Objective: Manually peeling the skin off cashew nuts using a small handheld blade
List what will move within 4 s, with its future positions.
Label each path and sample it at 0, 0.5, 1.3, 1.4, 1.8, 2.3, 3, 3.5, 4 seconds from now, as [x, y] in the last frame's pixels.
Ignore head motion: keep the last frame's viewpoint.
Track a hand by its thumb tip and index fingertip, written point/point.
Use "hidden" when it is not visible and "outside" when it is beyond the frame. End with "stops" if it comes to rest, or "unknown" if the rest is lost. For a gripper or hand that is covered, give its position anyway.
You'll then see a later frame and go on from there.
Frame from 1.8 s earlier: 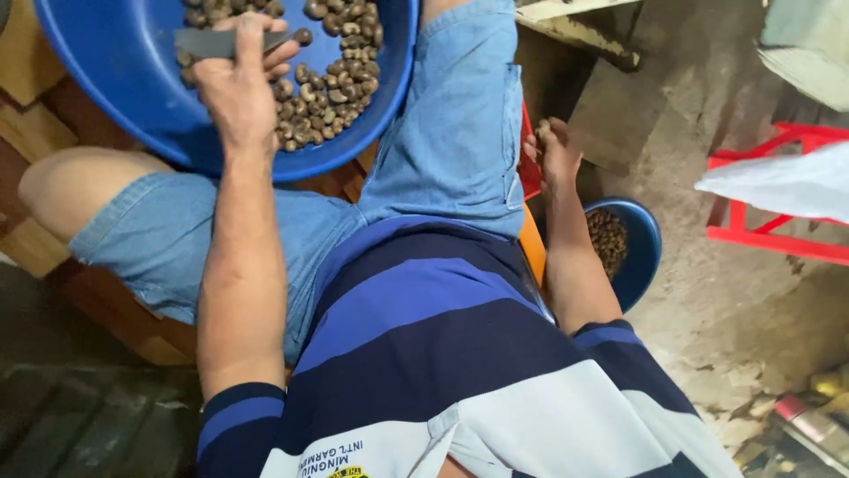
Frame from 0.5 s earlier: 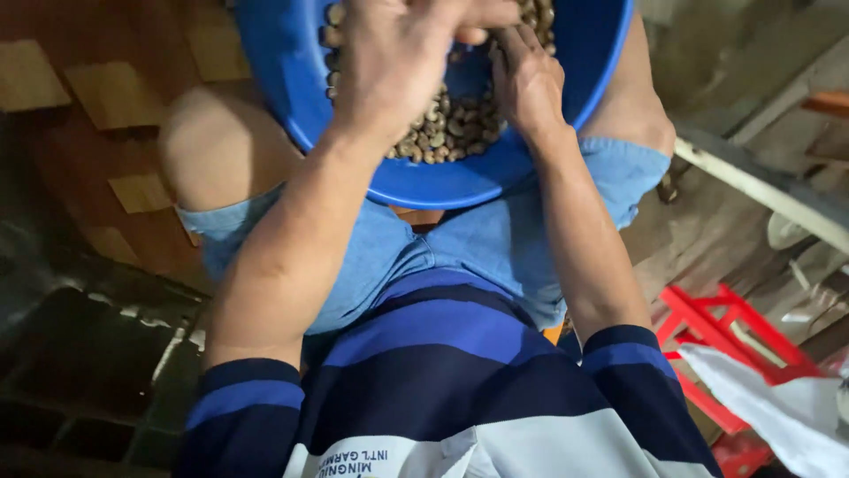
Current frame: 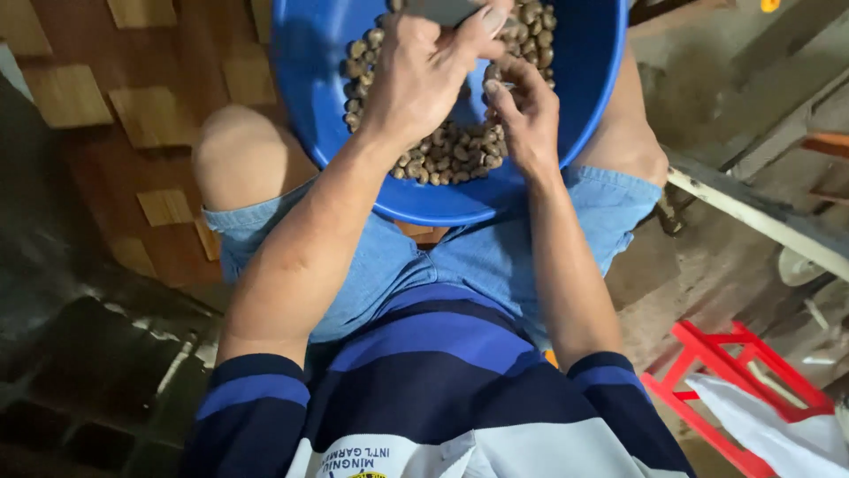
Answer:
small gray blade: [444, 11] [501, 139] [485, 143] [483, 142] [479, 136] stops
brown cashew nut: [492, 90] [528, 140] [525, 139] stops
left hand: [495, 23]/[509, 8] [533, 147]/[543, 135] [514, 152]/[521, 139] [515, 147]/[519, 134] [512, 144]/[515, 130] [514, 143]/[516, 130] [515, 145]/[518, 131] [516, 147]/[522, 136] [516, 140]/[520, 127]
right hand: [494, 86]/[496, 64] [533, 148]/[536, 126] [524, 150]/[523, 119] [528, 152]/[524, 120] [521, 151]/[518, 122] stops

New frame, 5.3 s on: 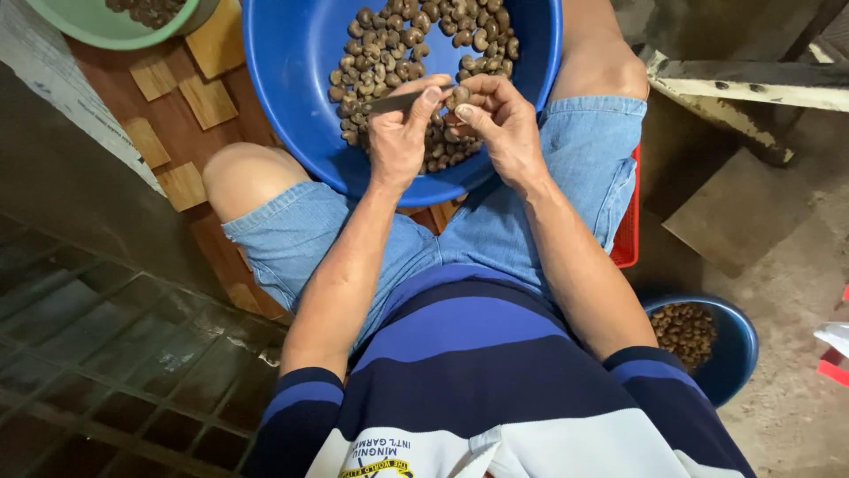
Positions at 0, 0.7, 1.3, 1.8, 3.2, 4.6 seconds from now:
left hand: [436, 94]/[446, 83] [441, 100]/[453, 86] [443, 97]/[453, 84] [438, 94]/[451, 82] [444, 100]/[453, 86] [448, 105]/[459, 89]

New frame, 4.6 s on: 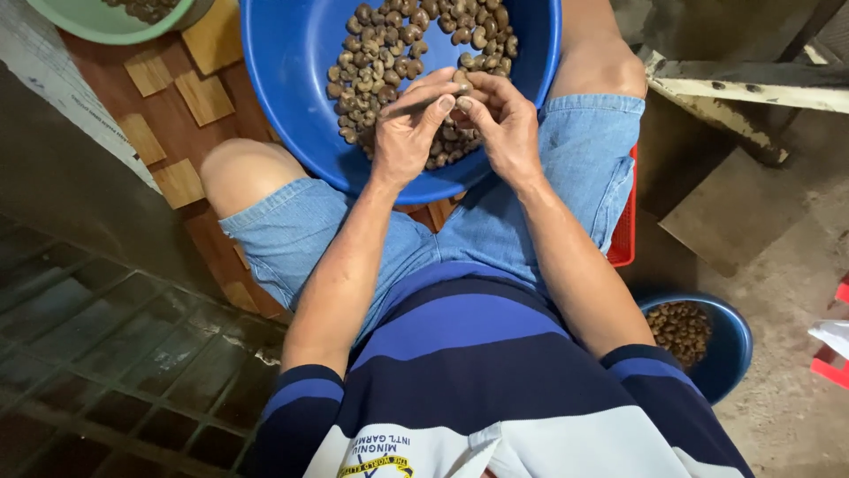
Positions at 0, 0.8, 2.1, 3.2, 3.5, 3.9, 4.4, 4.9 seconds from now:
small gray blade: [422, 105] [416, 102] [418, 105] [414, 102] [419, 105] [411, 101] [409, 97] [401, 95]
left hand: [447, 102]/[458, 86] [443, 98]/[451, 81] [442, 98]/[451, 83] [442, 96]/[452, 82] [446, 101]/[456, 86] [440, 97]/[450, 83] [436, 91]/[444, 81] [428, 87]/[439, 75]
right hand: [463, 101]/[466, 77] [461, 102]/[460, 86] [461, 101]/[461, 82] [465, 99]/[454, 82] [465, 99]/[455, 84] [465, 99]/[461, 86] [464, 102]/[456, 91] [465, 101]/[452, 88]

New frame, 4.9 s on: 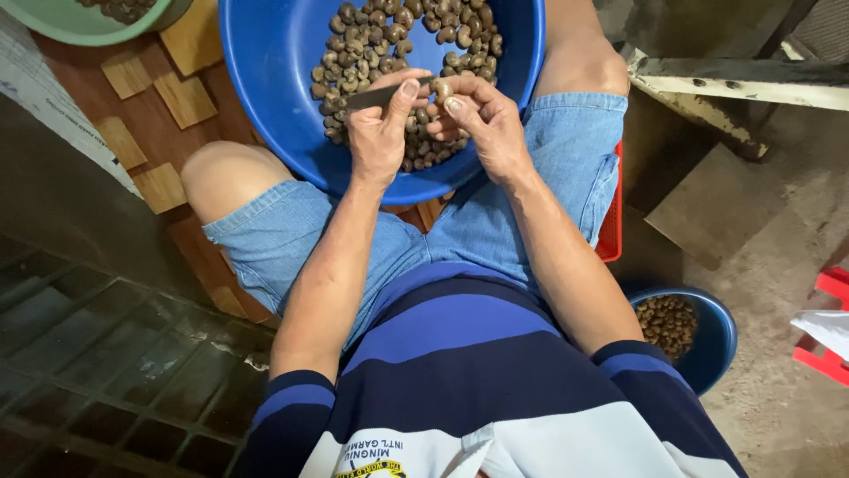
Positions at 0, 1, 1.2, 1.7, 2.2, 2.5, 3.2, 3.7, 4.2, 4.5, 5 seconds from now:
brown cashew nut: [442, 90] [447, 87] [448, 87] [447, 83] [446, 93] [446, 92] [447, 89] [447, 89] [503, 83] [679, 112] hidden
left hand: [414, 88]/[425, 75] [425, 92]/[436, 79] [425, 93]/[435, 81] [423, 92]/[437, 83] [421, 89]/[434, 81] [420, 90]/[433, 83] [422, 92]/[434, 81] [419, 92]/[433, 80] [404, 86]/[424, 80] [394, 78]/[409, 71] [395, 86]/[404, 72]
right hand: [451, 101]/[439, 88] [455, 98]/[445, 71] [455, 98]/[447, 71] [456, 96]/[447, 69] [450, 103]/[443, 72] [454, 101]/[443, 74] [455, 95]/[442, 83] [452, 98]/[442, 76] [502, 101]/[506, 68] [676, 123]/[682, 118] [627, 194]/[621, 190]

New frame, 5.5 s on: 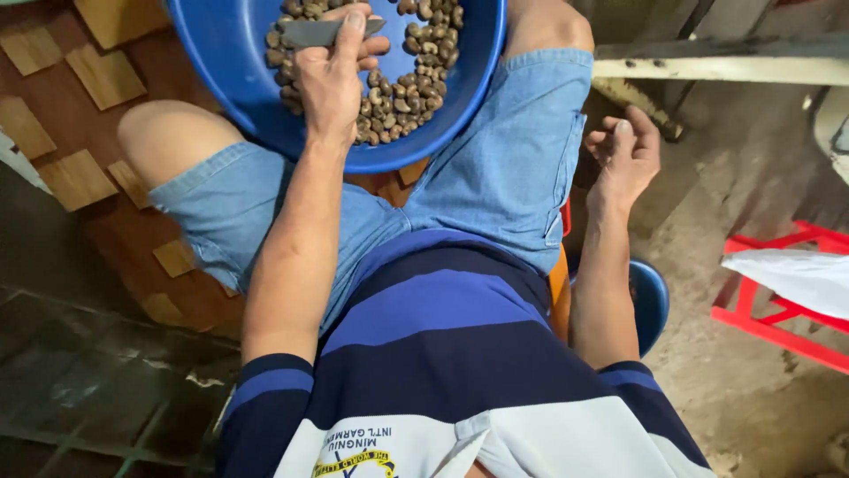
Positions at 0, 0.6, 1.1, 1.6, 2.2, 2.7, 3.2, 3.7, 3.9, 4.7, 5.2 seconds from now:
small gray blade: [332, 32] [293, 17] [289, 3] [311, 18] [376, 44] [375, 45] [370, 36] [378, 48] [377, 46] [372, 45] [370, 48]
brown cashew nut: hidden hidden hidden [383, 34] [421, 44] [418, 48] [418, 48] [423, 41] [423, 42] [423, 46] [417, 50]
left hand: [354, 34]/[362, 12] [305, 13]/outside outside [323, 0]/outside [402, 36]/[415, 25] [400, 34]/[413, 26] [389, 26]/[404, 22] [400, 39]/[417, 30] [401, 37]/[416, 30] [396, 34]/[414, 31] [397, 43]/[408, 32]
right hand: [624, 123]/[629, 111] [411, 69]/[403, 50] [375, 48]/[387, 52] [387, 33]/[385, 22] [429, 52]/[416, 39] [426, 54]/[412, 43] [430, 53]/[413, 40] [432, 46]/[420, 34] [429, 46]/[422, 36] [428, 54]/[420, 28] [423, 60]/[416, 35]

